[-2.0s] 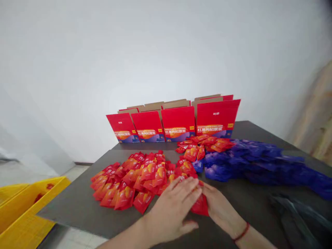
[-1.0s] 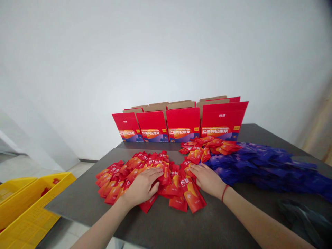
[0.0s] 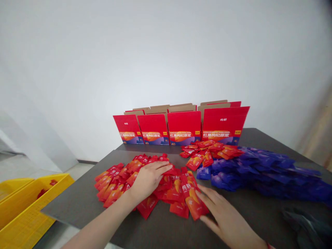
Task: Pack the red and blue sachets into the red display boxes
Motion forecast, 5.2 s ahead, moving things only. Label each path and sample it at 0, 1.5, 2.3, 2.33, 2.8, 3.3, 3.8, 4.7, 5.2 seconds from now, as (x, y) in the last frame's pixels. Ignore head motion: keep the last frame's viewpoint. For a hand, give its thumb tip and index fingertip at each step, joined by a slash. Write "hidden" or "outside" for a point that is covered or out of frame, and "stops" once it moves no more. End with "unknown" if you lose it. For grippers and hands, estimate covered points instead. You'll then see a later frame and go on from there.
red sachet: (195, 201) (202, 181) (195, 190) (193, 186) hidden hidden hidden hidden hidden
red sachet: (195, 161) (195, 161) (195, 161) (195, 161) (195, 161) (201, 164) (207, 186) hidden hidden
red sachet: hidden hidden hidden hidden hidden hidden hidden (224, 153) (199, 191)
left hand: (162, 173)/(173, 169) (196, 192)/(193, 166) (196, 208)/(194, 212) (192, 204)/(190, 209) (166, 162)/(167, 154) (168, 179)/(171, 164) (203, 193)/(208, 183) (161, 184)/(176, 178) (199, 192)/(204, 172)
right hand: (203, 213)/(195, 192) (217, 180)/(206, 179) (202, 176)/(201, 184) (201, 173)/(200, 180) (157, 183)/(156, 173) (207, 170)/(202, 169) (204, 194)/(198, 189) (235, 155)/(227, 152) (205, 193)/(193, 189)

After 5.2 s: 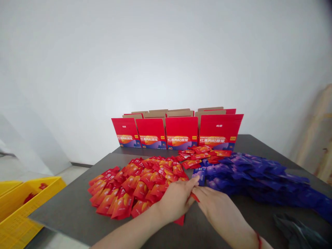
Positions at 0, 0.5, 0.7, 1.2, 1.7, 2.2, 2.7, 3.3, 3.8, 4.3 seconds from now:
red sachet: hidden hidden hidden (198, 163) (199, 186) (202, 198) (202, 191) (199, 198) (193, 193) (168, 166)
left hand: (194, 198)/(200, 178) (177, 192)/(186, 192) (179, 194)/(187, 194) (155, 181)/(171, 177) (201, 183)/(207, 179) (188, 178)/(193, 176) (172, 194)/(181, 182) (194, 196)/(200, 193) (185, 194)/(192, 190) (164, 165)/(170, 161)
right hand: (200, 199)/(189, 195) (195, 169)/(189, 164) (185, 168)/(184, 165) (202, 167)/(198, 164) (204, 190)/(199, 182) (206, 204)/(209, 187) (207, 204)/(201, 193) (204, 203)/(199, 192) (208, 186)/(203, 182) (191, 164)/(193, 161)

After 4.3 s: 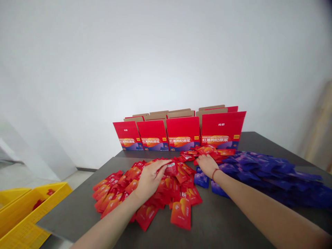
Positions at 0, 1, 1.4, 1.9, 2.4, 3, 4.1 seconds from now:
red sachet: hidden hidden (215, 157) (212, 171) (220, 201) (222, 190) (200, 199)
left hand: (166, 167)/(172, 163) (182, 187)/(188, 181) (180, 196)/(179, 186) (193, 194)/(196, 171) (211, 201)/(213, 192) (185, 203)/(195, 203) (186, 196)/(198, 190)
right hand: (194, 164)/(196, 161) (220, 160)/(215, 151) (216, 160)/(219, 155) (223, 169)/(219, 170) (220, 194)/(216, 202) (228, 195)/(218, 188) (213, 203)/(198, 198)

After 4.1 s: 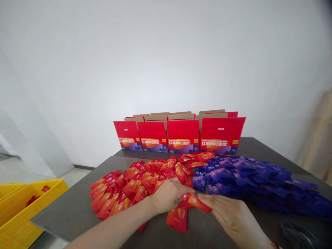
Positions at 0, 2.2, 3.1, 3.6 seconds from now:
left hand: (184, 198)/(196, 193) (184, 201)/(191, 197) (195, 200)/(200, 197) (186, 215)/(190, 197)
right hand: (210, 207)/(195, 201) (192, 169)/(194, 165) (208, 184)/(202, 177) (194, 162)/(195, 156)

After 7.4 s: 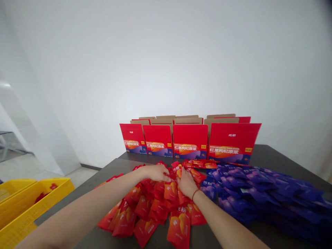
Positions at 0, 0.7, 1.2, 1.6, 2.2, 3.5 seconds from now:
red sachet: hidden hidden hidden (201, 196) (214, 210) hidden
red sachet: hidden hidden (226, 198) (235, 245) outside (220, 223)
red sachet: hidden hidden hidden (264, 238) outside (256, 235)
left hand: (171, 180)/(170, 174) (205, 167)/(203, 163) unknown
right hand: (176, 177)/(180, 170) (196, 186)/(191, 181) (224, 197)/(215, 188) outside/(224, 223) (219, 194)/(219, 203) outside/(257, 239)

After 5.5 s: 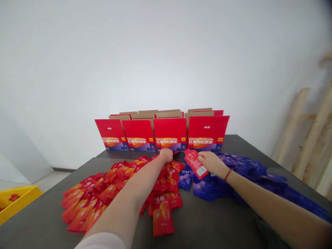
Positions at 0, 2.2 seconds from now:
red sachet: (196, 164) (177, 170)
left hand: (176, 159)/(174, 155) (178, 165)/(181, 168)

